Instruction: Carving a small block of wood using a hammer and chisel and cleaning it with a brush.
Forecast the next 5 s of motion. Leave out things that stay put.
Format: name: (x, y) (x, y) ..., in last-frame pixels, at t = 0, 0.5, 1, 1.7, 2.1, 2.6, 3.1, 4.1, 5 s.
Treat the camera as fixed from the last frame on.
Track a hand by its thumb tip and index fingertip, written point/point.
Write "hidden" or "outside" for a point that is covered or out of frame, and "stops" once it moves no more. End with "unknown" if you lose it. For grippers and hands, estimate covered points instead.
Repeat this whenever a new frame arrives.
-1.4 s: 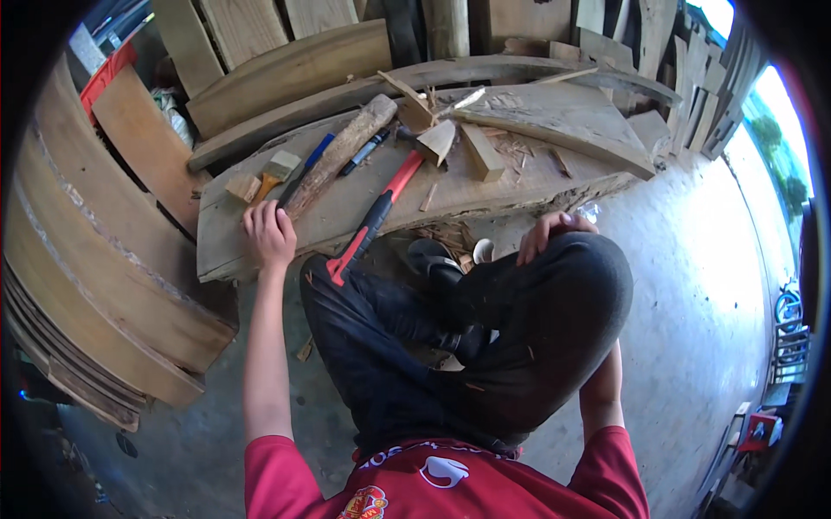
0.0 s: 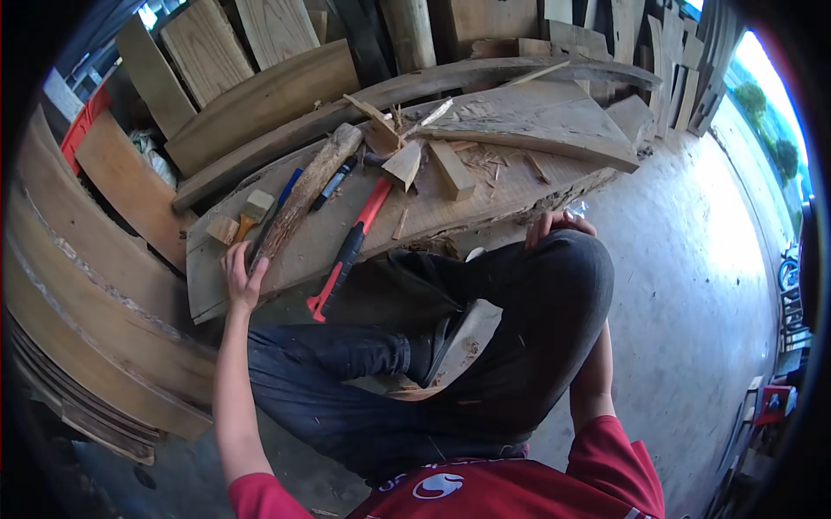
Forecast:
left hand: (262, 261)/(247, 243) (276, 267)/(253, 244) (269, 334)/(254, 311) (286, 362)/(211, 334) (398, 391)/(362, 355) (270, 392)/(263, 378) (161, 341)/(177, 300) (60, 227)/(83, 195) (37, 224)/(78, 176)
right hand: (568, 213)/(542, 242) (585, 224)/(567, 250) (598, 222)/(581, 225) (540, 252)/(542, 242) (576, 271)/(563, 257) (515, 294)/(522, 288) (539, 218)/(517, 238) (241, 274)/(259, 289) (252, 289)/(257, 296)

